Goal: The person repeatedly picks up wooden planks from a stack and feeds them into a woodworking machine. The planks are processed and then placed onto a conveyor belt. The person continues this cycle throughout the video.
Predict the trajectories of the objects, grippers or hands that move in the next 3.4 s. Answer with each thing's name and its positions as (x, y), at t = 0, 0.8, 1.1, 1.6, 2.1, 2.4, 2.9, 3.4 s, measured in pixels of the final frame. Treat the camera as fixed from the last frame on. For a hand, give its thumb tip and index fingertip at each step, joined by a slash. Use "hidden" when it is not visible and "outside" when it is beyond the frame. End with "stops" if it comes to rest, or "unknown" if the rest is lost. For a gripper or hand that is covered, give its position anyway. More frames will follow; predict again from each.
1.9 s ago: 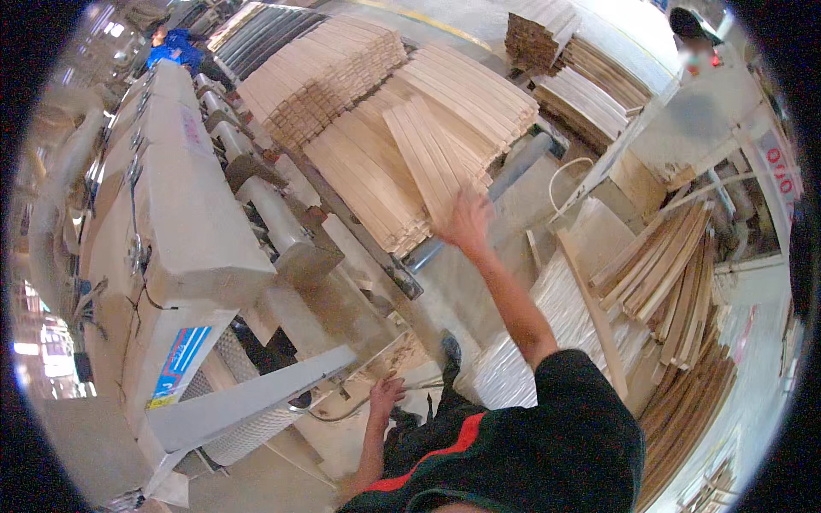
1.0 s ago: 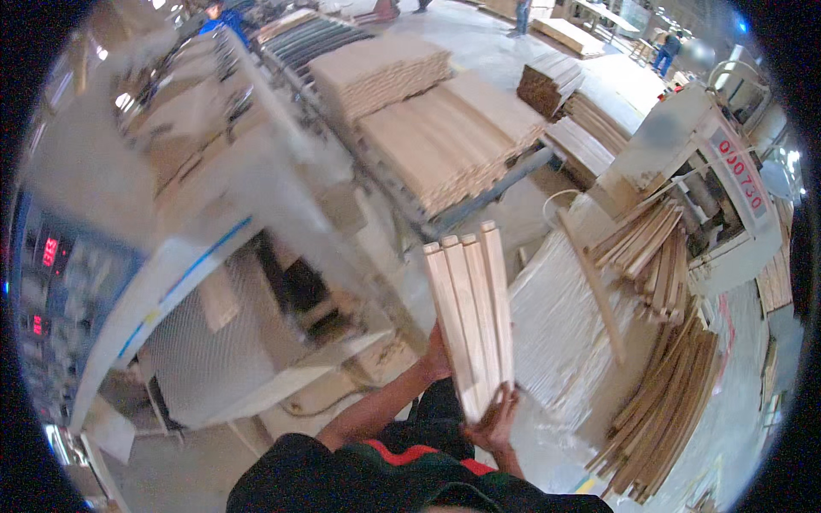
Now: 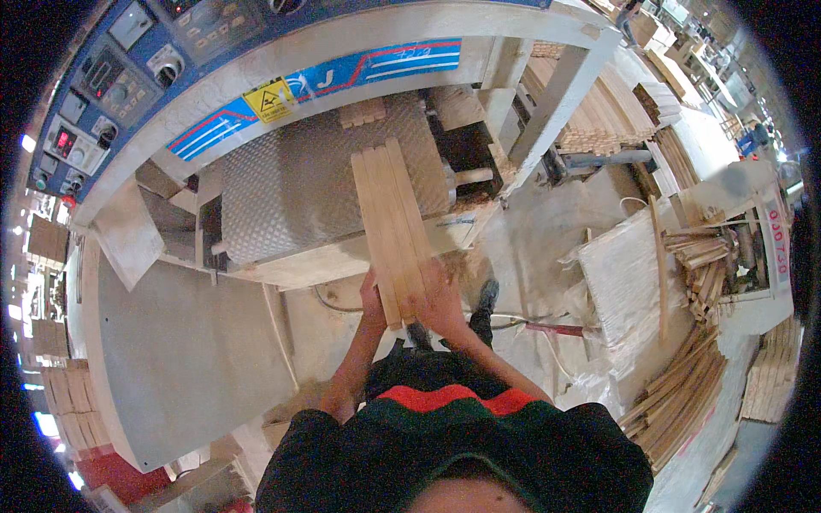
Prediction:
bundle of light wooden planks: (393, 231) (388, 202) (388, 194) (383, 180) (379, 166) (378, 157) stops
left hand: (369, 265)/(394, 258) (384, 231)/(387, 235) (384, 232)/(389, 229) (370, 205)/(383, 209) (361, 220)/(373, 215) (361, 221)/(374, 216) (391, 245)/(408, 244) (486, 258)/(480, 264)
right hand: (406, 298)/(429, 256) (410, 258)/(415, 246) (415, 246)/(415, 235) (409, 238)/(407, 228) (402, 221)/(401, 218) (405, 222)/(402, 221) (471, 256)/(469, 260) (615, 148)/(632, 145)

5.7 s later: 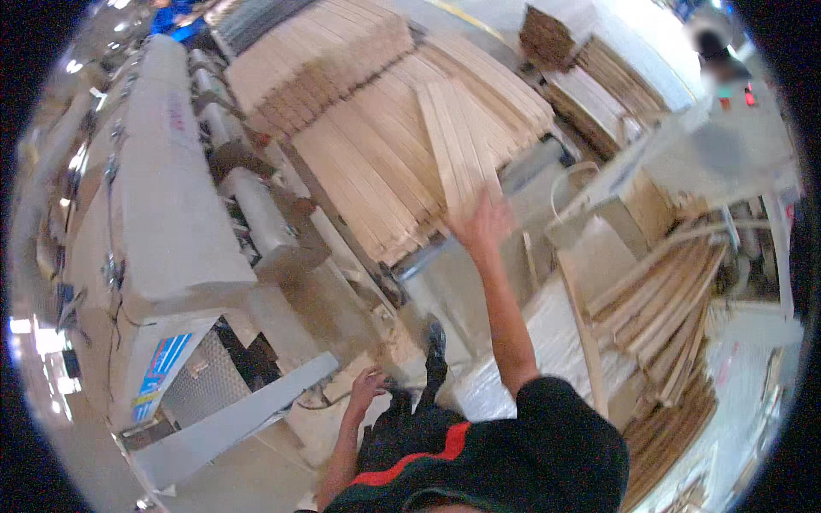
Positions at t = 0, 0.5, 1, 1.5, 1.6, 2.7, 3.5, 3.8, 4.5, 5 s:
bundle of light wooden planks: (458, 147) (448, 272) (392, 422) (275, 428) (271, 421) (238, 395) (209, 372) stops
left hand: (382, 375)/(381, 368) (413, 259)/(456, 251) (346, 416)/(387, 405) (245, 446)/(258, 418) (252, 444)/(267, 418) (251, 444)/(258, 429) (255, 444)/(267, 426) (296, 436)/(311, 426) (374, 367)/(377, 363) (379, 266)/(360, 260)
right hand: (451, 219)/(491, 185) (442, 362)/(484, 322) (420, 466)/(451, 452) (315, 483)/(311, 461) (306, 477)/(305, 456) (276, 436)/(266, 421) (281, 431)/(281, 417) (341, 444)/(341, 431) (505, 135)/(535, 119) (504, 123)/(530, 109)

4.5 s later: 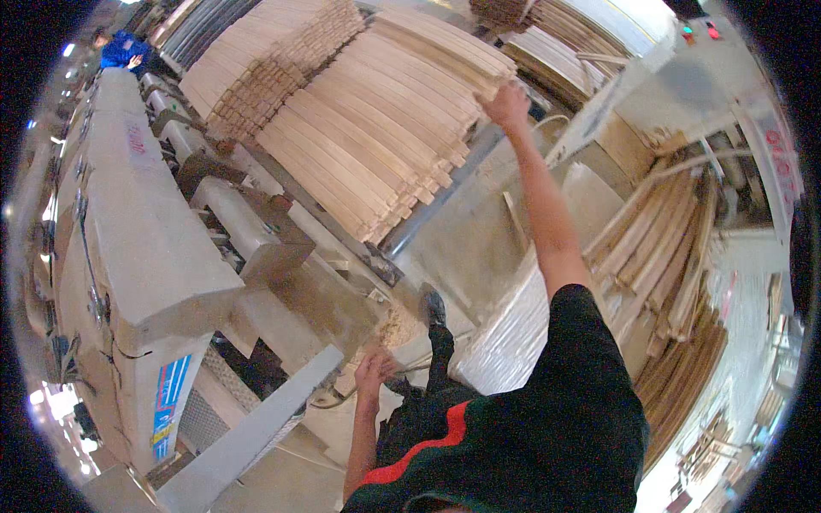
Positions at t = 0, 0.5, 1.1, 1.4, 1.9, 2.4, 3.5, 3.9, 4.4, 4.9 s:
bundle of light wooden planks: (449, 54) (443, 45) (358, 145) (342, 155) (342, 155) (344, 160) (362, 470) (282, 468) (268, 457) (257, 444)
left hand: (379, 355)/(382, 350) (365, 250)/(345, 248) (357, 225)/(346, 226) (350, 228)/(342, 232) (398, 240)/(386, 238) (370, 250)/(388, 237) (340, 433)/(368, 418) (282, 449)/(297, 426) (303, 458)/(308, 444) (286, 442)/(292, 431)
right hand: (471, 98)/(499, 78) (468, 87)/(493, 69) (394, 208)/(421, 166) (383, 215)/(412, 174) (380, 212)/(415, 173) (376, 228)/(409, 174) (447, 474)/(451, 458) (332, 480)/(329, 460) (322, 460)/(317, 440) (312, 452)/(304, 428)

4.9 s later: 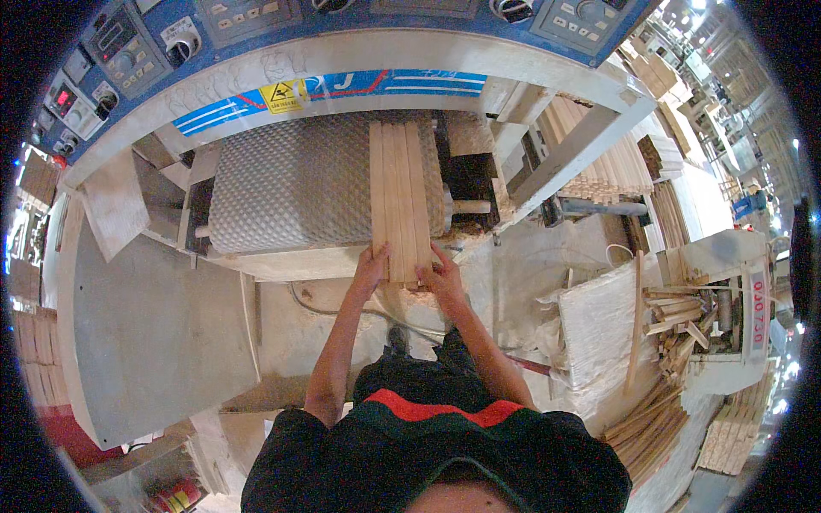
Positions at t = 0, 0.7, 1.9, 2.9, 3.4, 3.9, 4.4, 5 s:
bundle of light wooden planks: (400, 201) (397, 180) (395, 178) (395, 178) hidden hidden hidden hidden
bundle of light wooden planks: hidden hidden hidden (577, 141) (583, 141) (588, 154) (599, 195) (564, 278)
left hand: (386, 243)/(392, 245) (388, 228)/(388, 231) (379, 242)/(388, 244) (465, 289)/(454, 292) (481, 279)/(471, 281) (486, 279)/(475, 278) (544, 218)/(549, 232) (518, 259)/(539, 265)
right hand: (419, 269)/(431, 244) (418, 244)/(426, 221) (416, 253)/(421, 244) (572, 178)/(597, 178) (570, 175)/(597, 175) (569, 194)/(598, 185) (562, 244)/(590, 232) (518, 363)/(559, 342)

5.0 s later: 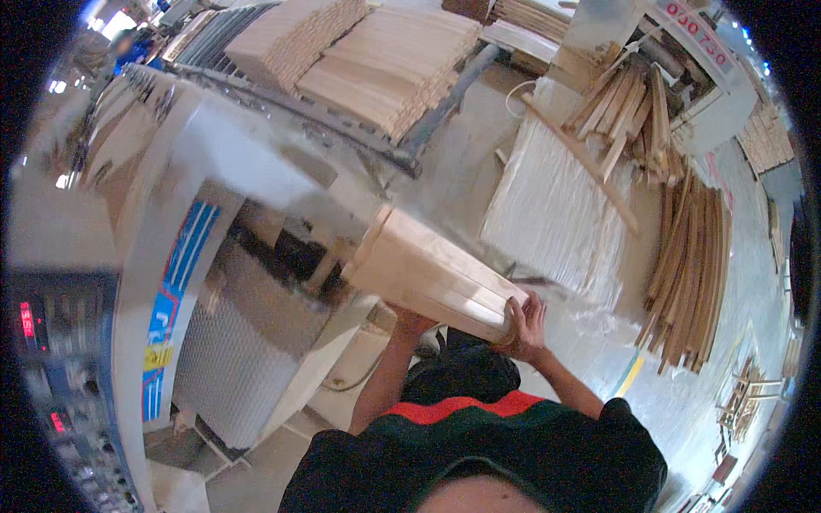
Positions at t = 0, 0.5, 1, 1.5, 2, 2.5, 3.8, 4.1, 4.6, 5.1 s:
bundle of light wooden planks: (434, 277) (290, 362) (267, 350) (249, 339) (249, 334) (250, 314) stops
bundle of light wooden planks: hidden hidden hidden hidden hidden hidden (383, 74) (391, 78) (428, 144) (428, 297)
left hand: (389, 285)/(419, 258) (268, 367)/(287, 339) (301, 400)/(316, 367) (289, 386)/(295, 359) (295, 376)/(300, 352) (360, 311)/(377, 308) (372, 296)/(384, 296) (380, 290)/(394, 290) (394, 160)/(429, 153) (410, 285)/(449, 264)
right hand: (494, 338)/(509, 299) (355, 402)/(346, 358) (311, 392)/(307, 348) (285, 382)/(285, 338) (317, 364)/(316, 334) (421, 166)/(437, 145) (396, 109)/(425, 79) (405, 116)/(430, 83) (446, 200)/(480, 159) (495, 351)/(516, 308)

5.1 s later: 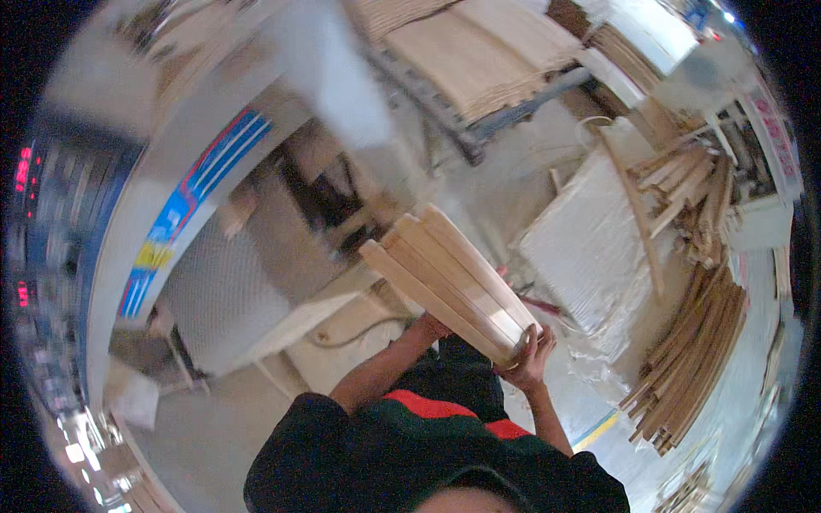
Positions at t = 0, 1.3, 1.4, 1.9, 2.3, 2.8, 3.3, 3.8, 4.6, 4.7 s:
bundle of light wooden planks: (449, 285) (295, 274) (296, 274) (283, 261) (278, 244) (268, 246) (262, 240) hidden hidden hidden
left hand: (437, 267)/(481, 258) (302, 319)/(311, 307) (298, 318)/(311, 306) (298, 316)/(302, 302) (287, 287)/(296, 281) (268, 307)/(283, 289) (345, 305)/(361, 298) (398, 295)/(400, 295) (417, 273)/(416, 277) (421, 269)/(420, 272)
right hand: (494, 359)/(530, 324) (340, 326)/(339, 297) (337, 324)/(338, 296) (320, 315)/(322, 287) (306, 289)/(306, 265) (301, 286)/(301, 265) (397, 266)/(402, 253) (519, 82)/(552, 68) (496, 84)/(523, 61) (498, 93)/(528, 68)

